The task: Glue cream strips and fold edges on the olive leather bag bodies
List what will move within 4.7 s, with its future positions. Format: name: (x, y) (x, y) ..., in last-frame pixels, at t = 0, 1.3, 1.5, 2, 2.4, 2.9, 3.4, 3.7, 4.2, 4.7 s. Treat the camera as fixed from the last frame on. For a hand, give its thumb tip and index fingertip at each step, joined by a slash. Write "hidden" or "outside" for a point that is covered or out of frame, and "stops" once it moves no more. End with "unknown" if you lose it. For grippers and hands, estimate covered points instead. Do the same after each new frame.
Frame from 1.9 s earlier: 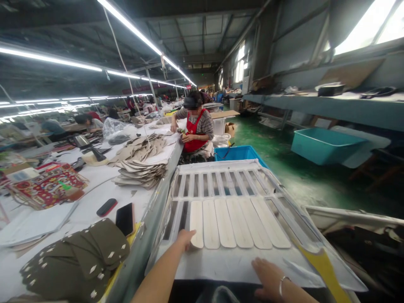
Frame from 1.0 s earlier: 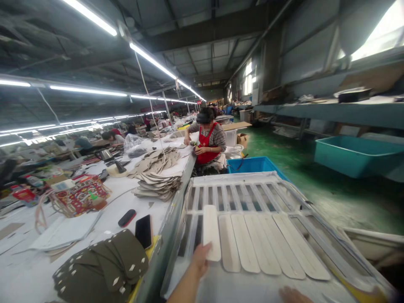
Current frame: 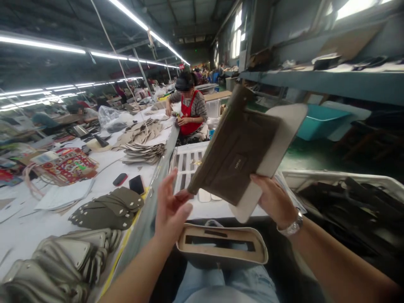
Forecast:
cream strip with attached olive pocket: (256, 158) (221, 211) (214, 229) (215, 233) (217, 237) (217, 239) (213, 240) (208, 241) (208, 236) (226, 237)
olive leather bag body: (222, 248) (223, 257) (216, 256) (210, 254) (211, 257) (211, 260) (207, 259) (200, 256) (205, 246) (223, 244)
left hand: (196, 204)/(181, 175) (197, 237)/(195, 222) (190, 238)/(189, 221) (177, 240)/(178, 226) (175, 241)/(177, 225) (174, 243)/(177, 221) (174, 241)/(177, 221) (174, 238)/(177, 217) (184, 239)/(191, 224) (220, 240)/(219, 239)
right hand: (245, 178)/(238, 174) (237, 227)/(233, 198) (233, 238)/(222, 209) (216, 245)/(206, 220) (218, 251)/(206, 224) (217, 258)/(206, 225) (218, 240)/(206, 229) (214, 243)/(206, 230) (210, 235)/(202, 224) (261, 222)/(251, 216)

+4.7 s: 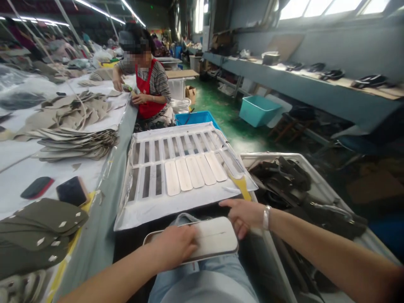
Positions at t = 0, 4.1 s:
cream strip with attached olive pocket: (199, 239) (190, 244)
olive leather bag body: (197, 252) (193, 262)
left hand: (193, 246)/(192, 242) (145, 247)/(143, 260)
right hand: (232, 214)/(223, 208) (231, 234)/(231, 243)

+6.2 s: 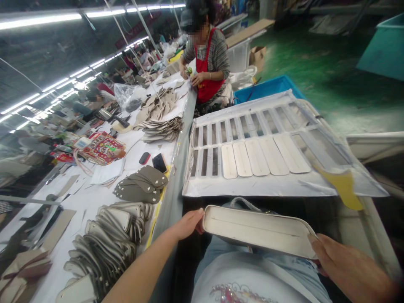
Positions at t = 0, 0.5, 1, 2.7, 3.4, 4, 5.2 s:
cream strip with attached olive pocket: (258, 231) (259, 232) (247, 229) (259, 234) (250, 230) (266, 240) (255, 235)
olive leather bag body: (254, 247) (256, 249) (248, 240) (256, 246) (250, 237) (266, 251) (255, 242)
left hand: (202, 209)/(205, 226) (207, 212)/(206, 223) (214, 220)/(203, 224) (238, 232)/(238, 207) (212, 217)/(218, 205) (276, 226)/(285, 233) (242, 219)/(258, 220)
right hand: (324, 254)/(309, 248) (327, 255)/(310, 244) (312, 240)/(328, 263) (301, 238)/(319, 253) (305, 237)/(312, 235) (303, 225)/(307, 233) (280, 222)/(269, 220)

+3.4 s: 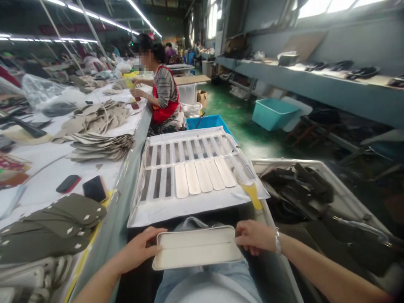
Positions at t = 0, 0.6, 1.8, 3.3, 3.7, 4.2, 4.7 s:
cream strip with attached olive pocket: (197, 247) (209, 254) (201, 251) (203, 249) (203, 251) (199, 252) (197, 251)
olive leather bag body: (197, 255) (209, 264) (201, 258) (197, 234) (201, 239) (198, 243) (197, 240)
left hand: (161, 245)/(168, 229) (215, 237)/(222, 241) (190, 239)/(203, 235) (162, 248)/(171, 234) (210, 271)/(213, 253) (220, 271)/(222, 271) (218, 264)/(219, 268)
right hand: (233, 240)/(237, 236) (232, 230)/(235, 235) (218, 232)/(211, 233) (205, 230)/(199, 233) (235, 247)/(228, 234) (240, 267)/(240, 271) (238, 260)/(243, 254)

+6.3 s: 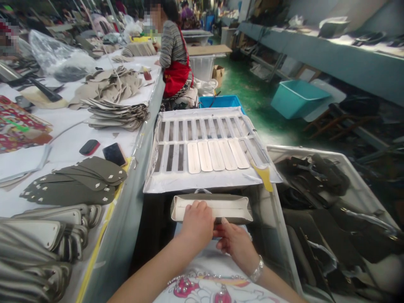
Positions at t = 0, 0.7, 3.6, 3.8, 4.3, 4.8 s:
cream strip with attached olive pocket: (211, 209) (210, 207) (214, 212) (215, 213) (224, 210) (227, 215)
olive leather bag body: (216, 215) (209, 215) (211, 208) (213, 208) (227, 222) (226, 226)
yellow plastic scraper: (264, 177) (264, 177) hidden (265, 217) (255, 204) (254, 210)
left hand: (212, 215)/(210, 217) (196, 215)/(194, 220) (246, 231)/(240, 198) (250, 231)/(245, 198) (243, 176)/(239, 176) (252, 184)/(249, 197)
right hand: (222, 217)/(216, 228) (211, 216)/(205, 225) unknown

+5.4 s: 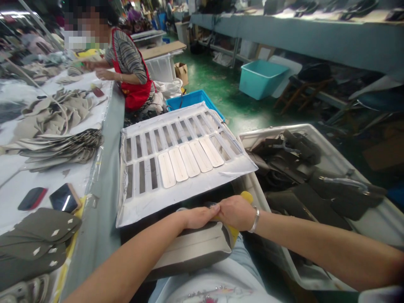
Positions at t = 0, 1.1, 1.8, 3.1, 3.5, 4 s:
cream strip with attached olive pocket: (191, 247) (188, 240) (178, 247) (173, 242) (173, 238) (172, 244)
olive leather bag body: (191, 263) (188, 257) (178, 252) (172, 237) (171, 231) (172, 248)
yellow plastic scraper: (234, 223) (257, 240) (259, 282) (227, 251) (221, 239) (261, 265)
left hand: (219, 206)/(217, 222) (213, 211)/(218, 216) (216, 260)/(207, 215) (204, 242)/(215, 213) (207, 237)/(214, 209) (217, 258)/(208, 213)
right hand: (216, 208)/(222, 213) (240, 214)/(249, 233) (252, 282)/(243, 264) (222, 246)/(220, 238) (216, 241)/(216, 232) (248, 260)/(248, 265)

